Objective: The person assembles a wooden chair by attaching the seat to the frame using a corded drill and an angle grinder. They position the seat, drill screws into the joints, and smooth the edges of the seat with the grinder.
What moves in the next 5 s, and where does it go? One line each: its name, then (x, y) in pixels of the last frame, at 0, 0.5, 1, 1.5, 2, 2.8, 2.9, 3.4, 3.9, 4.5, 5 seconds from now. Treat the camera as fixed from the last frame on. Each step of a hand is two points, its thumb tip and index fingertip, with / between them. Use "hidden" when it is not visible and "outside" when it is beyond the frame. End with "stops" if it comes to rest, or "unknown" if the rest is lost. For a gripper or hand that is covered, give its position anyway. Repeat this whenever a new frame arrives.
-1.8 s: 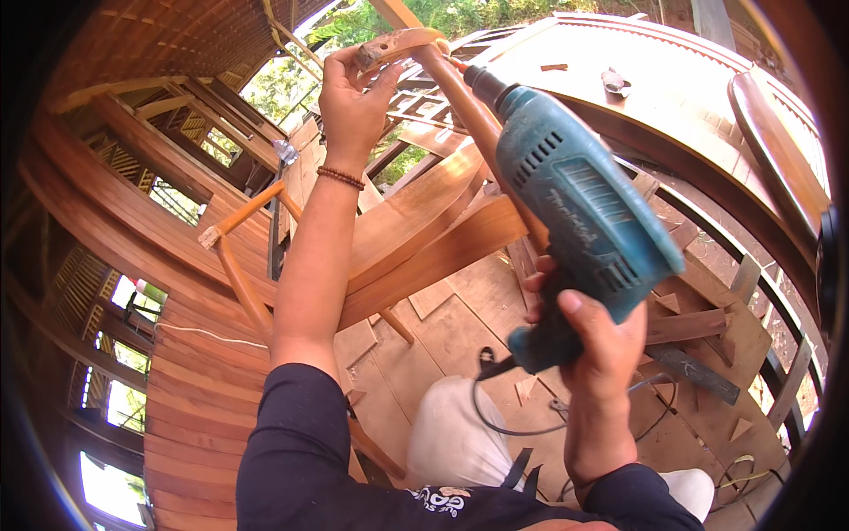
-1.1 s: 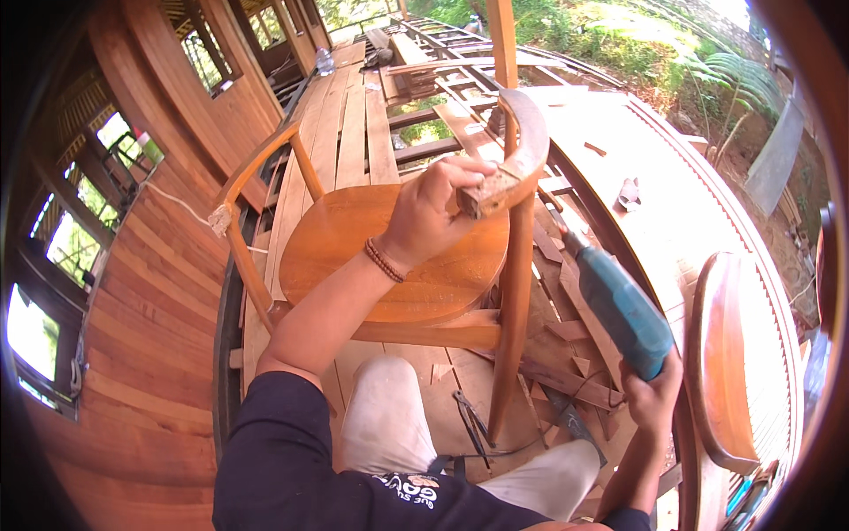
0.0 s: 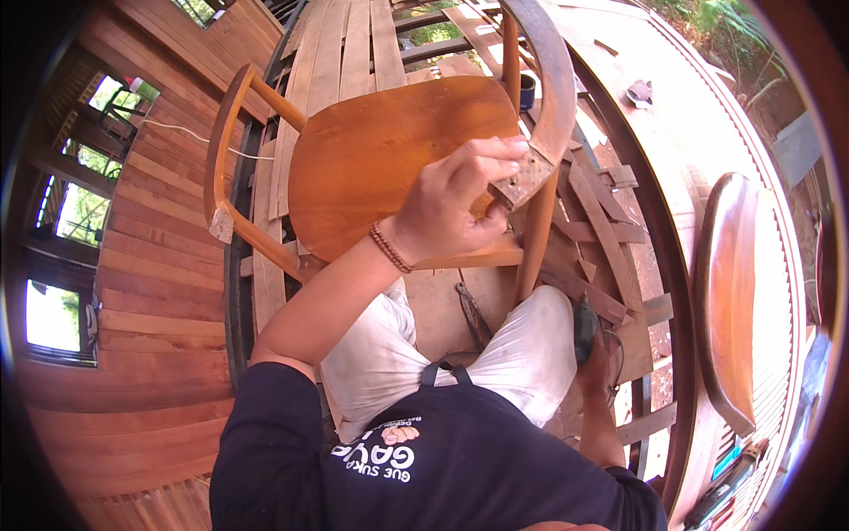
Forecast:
teal corded drill: (584, 329) (575, 336) (562, 345) stops
angle grinder: hidden (732, 482) (732, 482) (735, 475) outside (405, 373) (405, 368) (398, 405) (409, 418) (423, 421) (425, 415)
white plug with gray cord: hidden hidden hidden hidden hidden (502, 514) (502, 514) (472, 463) (467, 461) (460, 458) (514, 472)
left hand: (503, 195)/(513, 171) (472, 164)/(479, 159) (450, 158)/(459, 155) (475, 189)/(482, 176) (463, 323)/(499, 263) (401, 389)/(402, 385) (402, 381)/(403, 376) (392, 413)/(394, 408) (405, 427)/(406, 421) (417, 429)/(416, 423) (419, 428)/(418, 423)
right hand: (578, 356)/(596, 332) (559, 369)/(570, 342) (583, 408)/(582, 397) (720, 479)/(729, 494) outside/(676, 530) (433, 493)/(441, 490) (448, 493)/(451, 492) (465, 466)/(463, 466) (457, 463)/(458, 466) (450, 460)/(454, 461) (510, 476)/(510, 479)

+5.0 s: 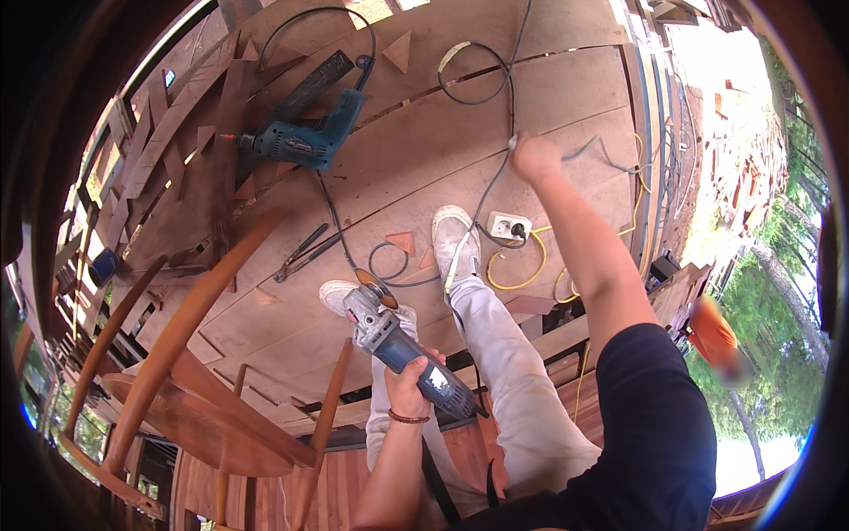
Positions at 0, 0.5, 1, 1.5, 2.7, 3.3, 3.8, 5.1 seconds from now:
angle grinder: (405, 354) (404, 348) (396, 355) (398, 355) (403, 346) (413, 322) (459, 339) (376, 389)
white plug with gray cord: (515, 142) (523, 90) stops
left hand: (423, 359)/(423, 348) (423, 356)/(423, 346) (410, 358)/(412, 349) (412, 357)/(414, 350) (422, 350)/(419, 342) (437, 341)/(426, 335) (489, 431)/(433, 405) (408, 499)/(383, 463)
right hand: (520, 151)/(526, 146) (412, 210)/(419, 214) (389, 219)/(384, 207) (469, 180)/(473, 170) (519, 225)/(526, 227) (500, 223)/(511, 218) (443, 401)/(435, 373) (329, 421)/(356, 401)

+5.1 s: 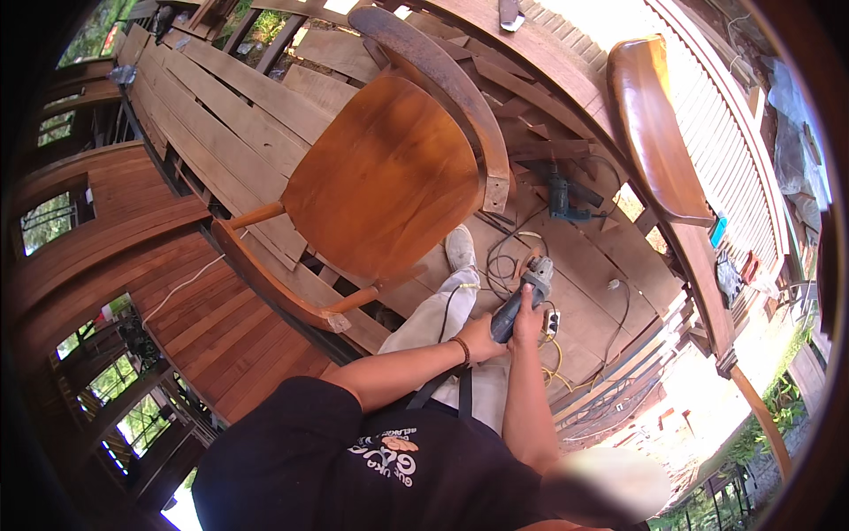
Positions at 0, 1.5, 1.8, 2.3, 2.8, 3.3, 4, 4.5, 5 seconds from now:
angle grinder: (521, 300) (515, 257) (512, 254) (548, 300) (535, 330) (558, 310) (617, 281) (629, 255) (622, 260)
left hand: (509, 351)/(494, 329) (520, 333)/(512, 298) (518, 330)/(510, 295) (520, 357)/(509, 324) (506, 364)/(507, 348) (523, 358)/(513, 330) (444, 244)/(432, 204) (443, 228)/(436, 200) (444, 224)/(436, 197)
right hand: (527, 288)/(520, 295) (496, 272)/(513, 262) (490, 265)/(507, 254) (527, 294)/(539, 286) (542, 315)/(537, 309) (536, 310)/(541, 314) (606, 274)/(605, 276) (615, 242)/(615, 247) (604, 254)/(612, 255)

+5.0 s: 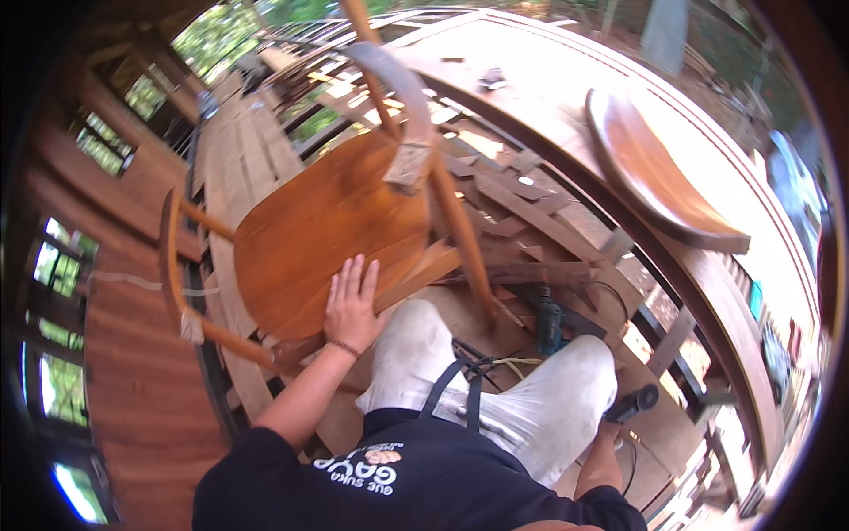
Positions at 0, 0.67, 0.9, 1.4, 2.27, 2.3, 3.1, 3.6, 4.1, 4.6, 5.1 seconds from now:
angle grinder: (626, 408) (627, 405) hidden hidden hidden hidden (532, 448) hidden hidden hidden hidden
curved wooden chair backrest: (653, 173) (653, 173) (653, 173) (651, 162) (610, 200) (585, 220) (516, 322) (419, 358) (397, 410) (240, 199) (257, 220)
left hand: (380, 311)/(373, 262) (388, 315)/(377, 265) (386, 313)/(380, 266) (387, 310)/(379, 263) (376, 295)/(391, 222) (365, 294)/(398, 206) (432, 451)/(398, 361) (323, 424)/(323, 442) (235, 423)/(231, 411) (104, 300)/(118, 259) (124, 301)/(137, 265)
right hand: (601, 412)/(612, 414) (637, 363)/(638, 362) (689, 253)/(684, 245) (690, 204)/(686, 207) (661, 363)/(670, 313) (651, 373)/(660, 321) (605, 327)/(588, 299) (591, 293)/(569, 269) (604, 227)/(592, 178) (413, 27)/(401, 48) (376, 99)/(372, 103)

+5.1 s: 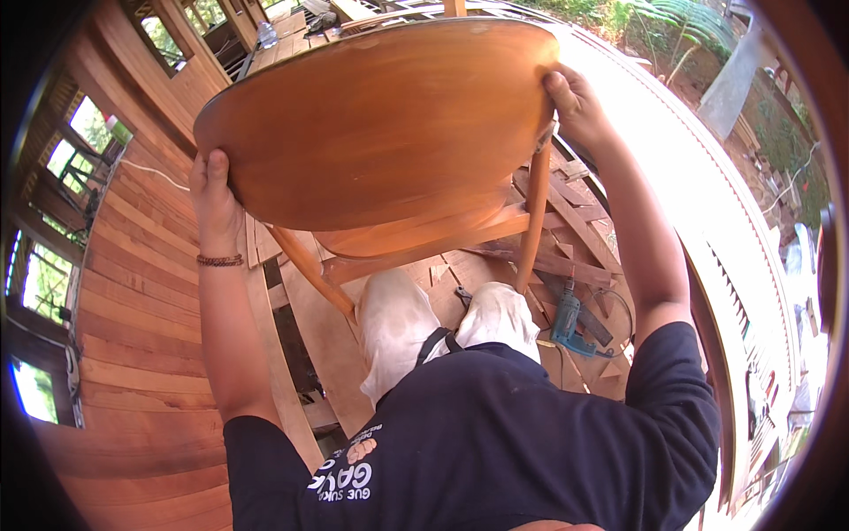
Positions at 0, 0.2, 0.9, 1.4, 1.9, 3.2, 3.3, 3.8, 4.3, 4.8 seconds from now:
curved wooden chair backrest: (382, 126) (384, 132) (385, 127) (405, 121) (414, 117) (397, 169) (391, 169) (420, 146) (412, 138) (416, 133)
left hand: (210, 152)/(229, 128) (215, 162)/(227, 132) (218, 141)/(244, 120) (228, 144)/(273, 121) (222, 142)/(271, 124) (251, 185)/(266, 166) (199, 209)/(231, 178) (194, 194)/(224, 168) (200, 182)/(217, 159) (201, 173)/(222, 143)
right hand: (546, 72)/(520, 73) (545, 76)/(521, 76) (575, 79)/(563, 72) (624, 77)/(598, 66) (622, 75)/(608, 64) (603, 109)/(569, 98) (626, 85)/(567, 74) (562, 97)/(525, 88) (564, 81)/(524, 101) (546, 82)/(518, 104)

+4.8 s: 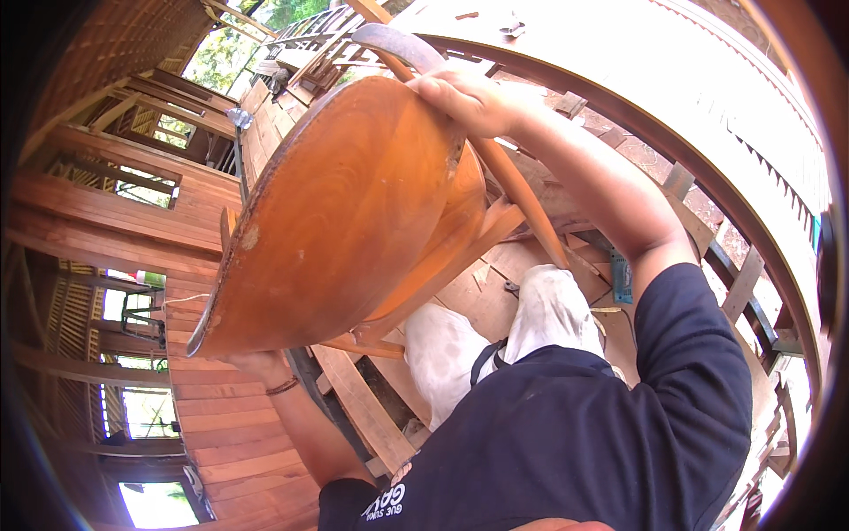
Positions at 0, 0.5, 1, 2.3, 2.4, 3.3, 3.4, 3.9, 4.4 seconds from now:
curved wooden chair backrest: (334, 219) (331, 221) (334, 219) (426, 143) (425, 132) (449, 108) (427, 148) (343, 203) (338, 204)
left hand: (205, 337)/(211, 298) (208, 337)/(217, 302) (213, 332)/(217, 304) (235, 342)/(244, 326) (253, 350)/(259, 340) (356, 366)/(353, 362) (285, 400)/(272, 397) (293, 258)/(244, 243) (290, 275)/(216, 263)
right hand: (416, 81)/(421, 113) (416, 95)/(420, 116) (431, 32)/(406, 76) (565, 20)/(543, 15) (544, 6)/(525, 4) (542, 10)/(524, 11) (526, 28)/(506, 29) (432, 78)/(422, 101) (474, 186)/(444, 169)

